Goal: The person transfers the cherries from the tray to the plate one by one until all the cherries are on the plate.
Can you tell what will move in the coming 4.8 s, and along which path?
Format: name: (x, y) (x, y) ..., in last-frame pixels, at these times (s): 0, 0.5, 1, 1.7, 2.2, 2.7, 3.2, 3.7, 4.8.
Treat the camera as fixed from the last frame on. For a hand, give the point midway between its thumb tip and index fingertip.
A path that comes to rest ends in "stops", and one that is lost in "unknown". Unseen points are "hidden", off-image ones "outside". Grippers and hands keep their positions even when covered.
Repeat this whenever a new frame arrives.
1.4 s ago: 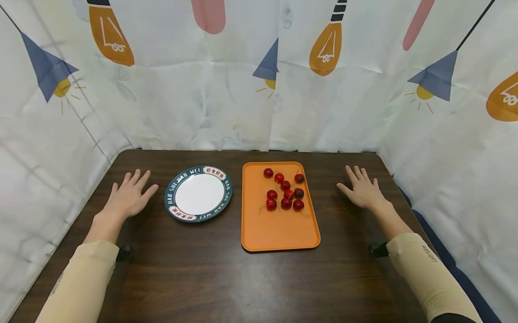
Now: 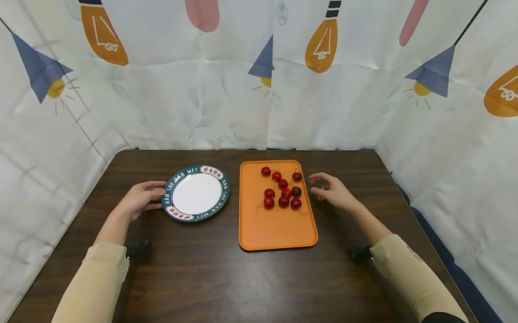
white plate with teal rim: (196, 193) (197, 193) (202, 196) (203, 198) (204, 200) (204, 199) (204, 200) (204, 200) hidden
dark red cherry: (296, 191) (296, 191) (295, 192) (295, 191) (295, 185) (284, 181) (265, 181) (248, 187) (222, 192)
left hand: (154, 187) (157, 189) (160, 191) stops
right hand: (304, 185) (292, 189) (288, 192) (288, 193) (287, 187) (275, 182) (257, 183) (239, 189) (212, 194)

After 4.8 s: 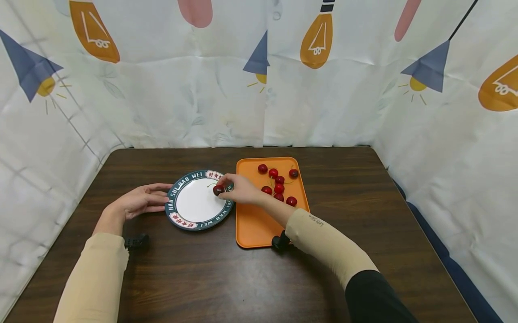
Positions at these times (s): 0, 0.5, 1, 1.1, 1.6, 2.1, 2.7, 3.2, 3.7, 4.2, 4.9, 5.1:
dark red cherry: (219, 190) (212, 200) stops
red cherry: (293, 173) (293, 173) (293, 173) (293, 173) (293, 173) (293, 173) (293, 173) (292, 174) (293, 174) (296, 175) (291, 170) (283, 170)
right hand: (209, 192) (211, 189) (223, 184) (227, 184) (253, 181) (273, 171) (285, 168) (286, 170) (284, 174) (287, 176) (282, 172) (274, 171)

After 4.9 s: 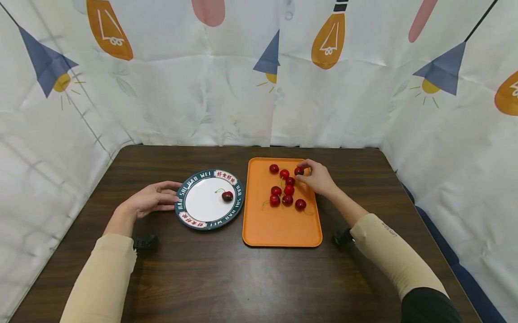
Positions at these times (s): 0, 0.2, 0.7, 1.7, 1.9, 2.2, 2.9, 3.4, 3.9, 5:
red cherry: (299, 170) (291, 170) (268, 177) (236, 191) (233, 193) (227, 196) (220, 201) stops
right hand: (289, 172) (281, 171) (258, 179) (226, 195) (223, 196) (216, 199) (207, 201) (214, 193) (229, 188) (269, 169)

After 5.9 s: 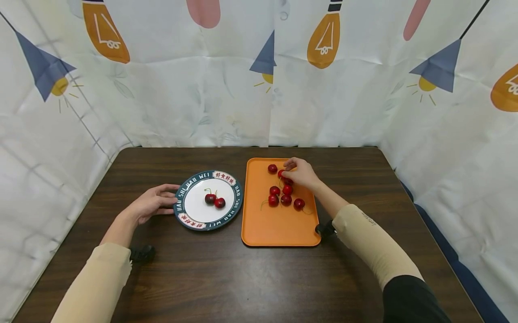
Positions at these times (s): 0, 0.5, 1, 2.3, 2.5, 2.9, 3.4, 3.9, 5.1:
bright red cherry: (282, 174) (281, 173) (282, 173) (257, 171) (253, 174) (243, 180) (231, 188) (221, 196) (206, 201)
right hand: (276, 170) (274, 173) (274, 172) (248, 171) (243, 174) (232, 181) (220, 189) (210, 197) (195, 201)

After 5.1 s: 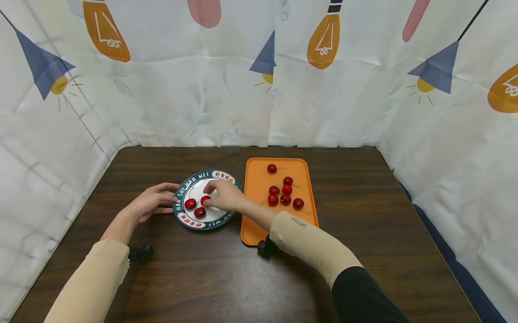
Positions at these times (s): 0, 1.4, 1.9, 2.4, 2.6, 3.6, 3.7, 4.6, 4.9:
red cherry: (287, 181) (287, 181) (287, 181) (287, 181) (287, 181) (286, 175) (284, 173) (239, 190) (224, 201)
right hand: (194, 200) (254, 180) (273, 176) (283, 177) (282, 178) (277, 175) (275, 173) (228, 192) (213, 202)

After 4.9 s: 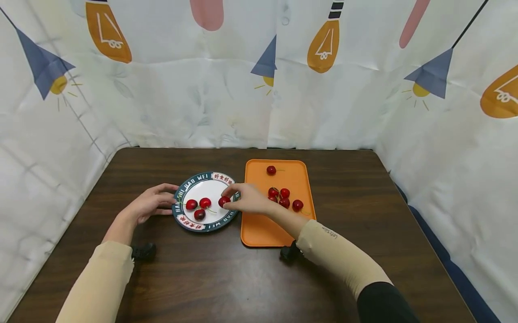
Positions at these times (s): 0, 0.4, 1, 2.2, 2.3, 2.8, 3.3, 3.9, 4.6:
red cherry: (224, 202) (211, 209) stops
bright red cherry: (284, 193) (284, 193) (284, 193) (284, 193) (284, 193) (284, 192) (284, 192) (275, 183) (249, 193)
right hand: (213, 203) (201, 211) (207, 204) (275, 185) (276, 186) (276, 192) (275, 193) (266, 184) (239, 194)

